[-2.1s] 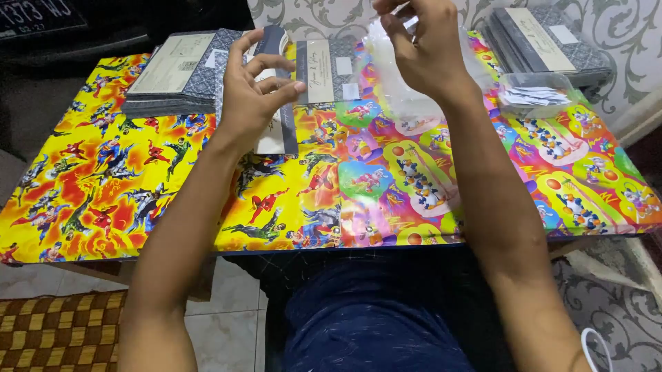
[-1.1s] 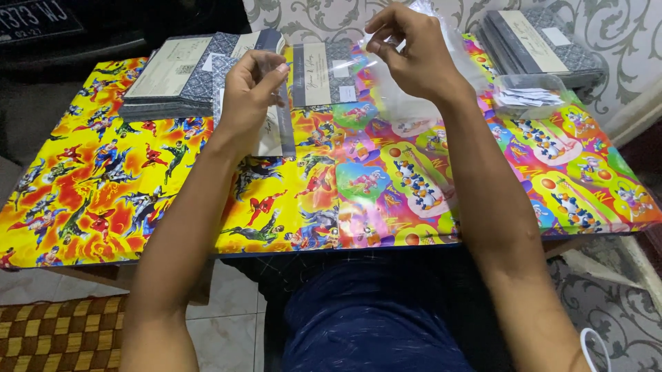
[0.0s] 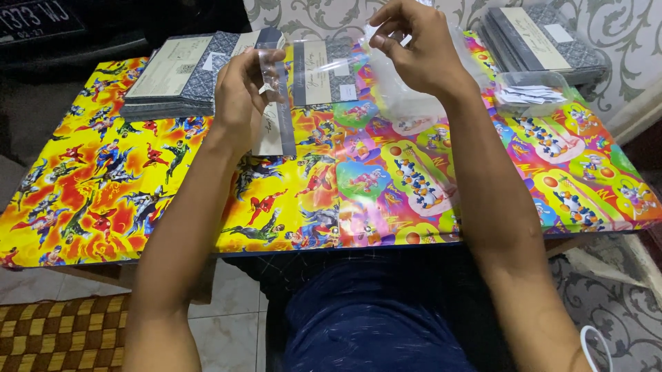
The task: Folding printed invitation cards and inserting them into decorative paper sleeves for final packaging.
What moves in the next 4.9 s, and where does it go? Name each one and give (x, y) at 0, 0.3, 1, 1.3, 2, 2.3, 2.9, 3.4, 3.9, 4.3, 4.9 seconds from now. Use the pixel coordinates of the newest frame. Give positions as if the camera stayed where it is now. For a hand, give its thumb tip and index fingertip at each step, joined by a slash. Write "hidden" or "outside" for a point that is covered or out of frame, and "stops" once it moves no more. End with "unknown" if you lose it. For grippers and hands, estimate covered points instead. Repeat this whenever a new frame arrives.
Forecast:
clear plastic sleeve: (329, 66) (333, 68) (338, 70) (340, 67) (340, 62) (342, 59) (351, 67) (359, 64) (358, 67) (360, 66) (353, 68)
left hand: (247, 51)/(281, 53) (263, 63)/(285, 51) (274, 58)/(274, 62) (263, 47)/(268, 43) (274, 66)/(249, 25) (285, 71)/(251, 17) (281, 77)/(243, 26) (274, 73)/(235, 28) (279, 77)/(247, 27) (284, 92)/(258, 30) (284, 89)/(253, 31)
right hand: (376, 40)/(373, 26) (378, 40)/(375, 29) (383, 41)/(382, 31) (390, 32)/(387, 23) (384, 59)/(378, 40) (394, 58)/(383, 36) (390, 55)/(389, 34) (403, 54)/(404, 31) (401, 52)/(402, 31) (410, 50)/(408, 29) (388, 32)/(416, 18)

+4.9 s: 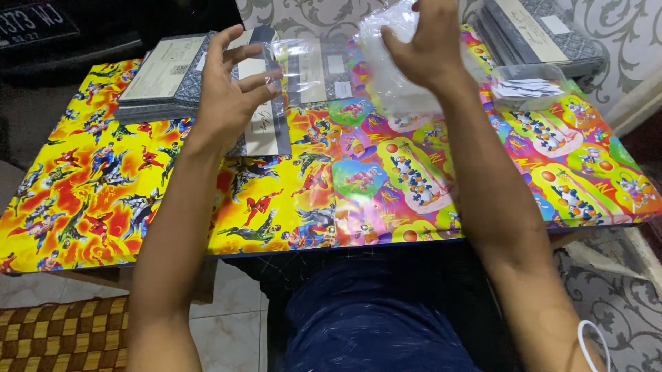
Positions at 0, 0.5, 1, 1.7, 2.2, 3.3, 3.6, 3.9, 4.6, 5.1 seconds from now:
clear plastic sleeve: (346, 64) (312, 68) (304, 60) (294, 92) (280, 97) (282, 84) (281, 82) (278, 82) (273, 83) (273, 85)
left hand: (277, 87)/(243, 28) (269, 80)/(240, 25) (270, 64)/(232, 23) (275, 75)/(254, 34) (248, 74)/(243, 34) (281, 58)/(248, 21) (288, 63)/(259, 31) (279, 67)/(265, 46) (286, 74)/(298, 54) (296, 80)/(293, 58)
right hand: (381, 26)/(409, 11) (287, 82)/(295, 82) (337, 4)/outside (355, 35)/(339, 27) (350, 34)/(336, 34) (309, 61)/(299, 54) (304, 66)/(296, 58) (303, 66)/(293, 63) (305, 69)/(297, 65) (308, 67)/(299, 63)

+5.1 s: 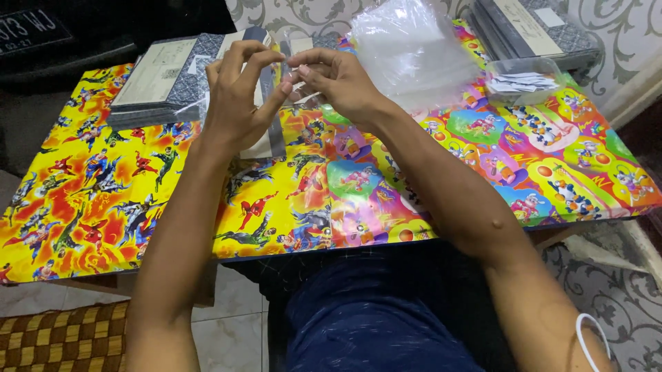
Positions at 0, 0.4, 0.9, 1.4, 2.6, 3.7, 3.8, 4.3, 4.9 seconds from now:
clear plastic sleeve: (264, 88) (264, 90) (268, 97) (274, 107) (280, 108) (267, 108) (267, 108) (268, 108) (286, 118)
left hand: (287, 83)/(282, 60) (266, 78)/(275, 66) (275, 73)/(274, 73) (269, 67)/(268, 66) (269, 78)/(270, 74) (250, 64)/(245, 58) (249, 62)/(245, 58) (250, 60)/(245, 58) (292, 87)/(289, 83)
right hand: (298, 69)/(289, 65) (298, 71)/(288, 68) (303, 73)/(289, 72) (306, 66)/(291, 66) (316, 51)/(311, 88) (299, 77)/(298, 68) (298, 79)/(296, 66) (298, 77)/(288, 64) (304, 64)/(300, 57)

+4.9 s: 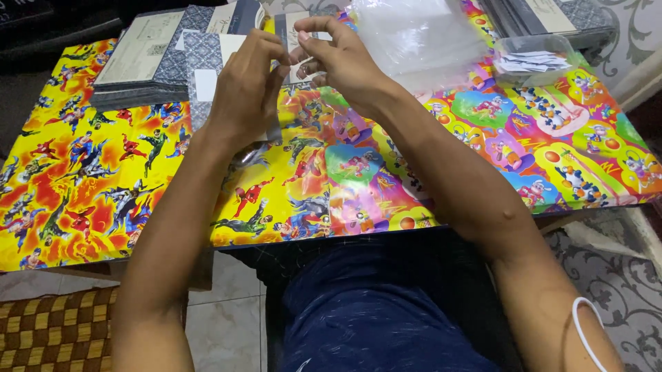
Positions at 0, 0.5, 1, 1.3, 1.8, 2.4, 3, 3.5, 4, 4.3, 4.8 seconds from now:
clear plastic sleeve: (281, 98) (288, 101) (292, 101) (289, 97) (267, 90) (267, 85) (245, 64) (234, 68) (235, 69) (232, 72) (207, 78)
navy and cream invitation card: (233, 86) (233, 86) (233, 86) (233, 86) (233, 90) (229, 95) (273, 63) (296, 54) (322, 45) (339, 39) (345, 45)
left hand: (288, 64)/(285, 59) (291, 68)/(290, 63) (287, 66)/(287, 62) (280, 60)/(280, 57) (242, 44)/(242, 37) (235, 41)/(234, 33) (220, 39)/(222, 34) (236, 51)/(237, 44) (236, 56)/(239, 44) (239, 57)/(245, 50) (246, 55)/(246, 49)
right hand: (301, 38)/(297, 31) (307, 45)/(296, 35) (305, 35)/(294, 32) (308, 33)/(299, 26) (264, 112)/(259, 102) (257, 111)/(250, 104) (298, 76)/(306, 24) unknown

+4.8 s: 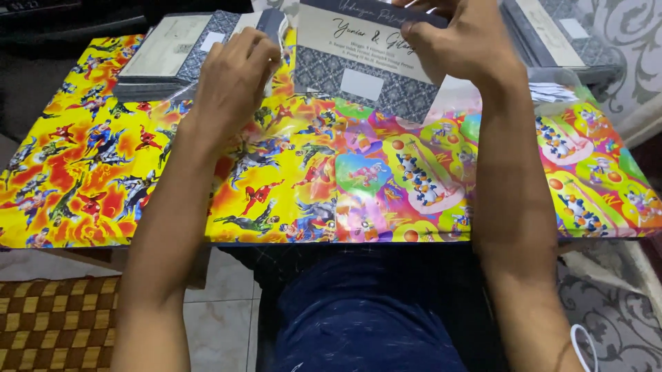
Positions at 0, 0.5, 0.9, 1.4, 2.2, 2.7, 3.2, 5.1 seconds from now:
clear plastic sleeve: (233, 77) (231, 76) (225, 89) (234, 84) (246, 84) (259, 83) (260, 78) (264, 100)
navy and cream invitation card: (369, 58) (370, 54) (365, 70) (373, 45) (377, 129) (351, 146) (351, 146) (361, 80)
left hand: (272, 60)/(273, 54) (276, 61)/(273, 53) (273, 61)/(276, 55) (274, 67)/(281, 60) (289, 66)/(288, 64) (298, 65)/(294, 55) (284, 54)/(289, 52) (290, 76)/(294, 60)
right hand: (412, 26)/(407, 8) (411, 20)/(426, 15) (401, 38)/(389, 25) (423, 16)/(426, 13) (337, 67)/(332, 56) (312, 85)/(312, 87) (317, 90)/(306, 83) (343, 39)/(355, 39)

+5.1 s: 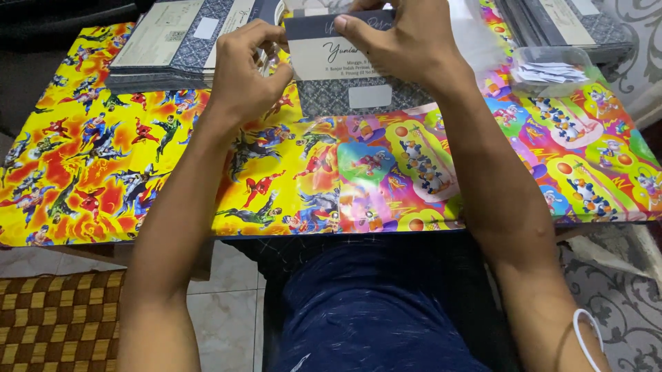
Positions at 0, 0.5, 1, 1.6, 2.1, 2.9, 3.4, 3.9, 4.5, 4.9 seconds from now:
clear plastic sleeve: (261, 88) (266, 93) (268, 96) (268, 96) (271, 89) (280, 73) (309, 70) (317, 50) (303, 43) (303, 44)
navy and cream invitation card: (362, 64) (359, 81) (360, 85) (356, 80) (350, 69) (350, 60) (339, 66) (327, 44) (308, 40) (305, 39)
left hand: (288, 61)/(291, 44) (291, 73)/(294, 48) (290, 73)/(298, 43) (293, 69)/(300, 41) (287, 43)/(295, 25) (322, 127)/outside (320, 126)/(308, 17) (313, 111)/(286, 6) (323, 105)/(295, 3) (310, 101)/outside
right hand: (343, 20)/(355, 20) (339, 47)/(343, 56) (343, 59)/(345, 61) (337, 50)/(341, 56) (328, 33)/(330, 30) (330, 11)/(335, 10) (346, 4)/outside (387, 7)/outside (360, 17)/outside (363, 10)/outside

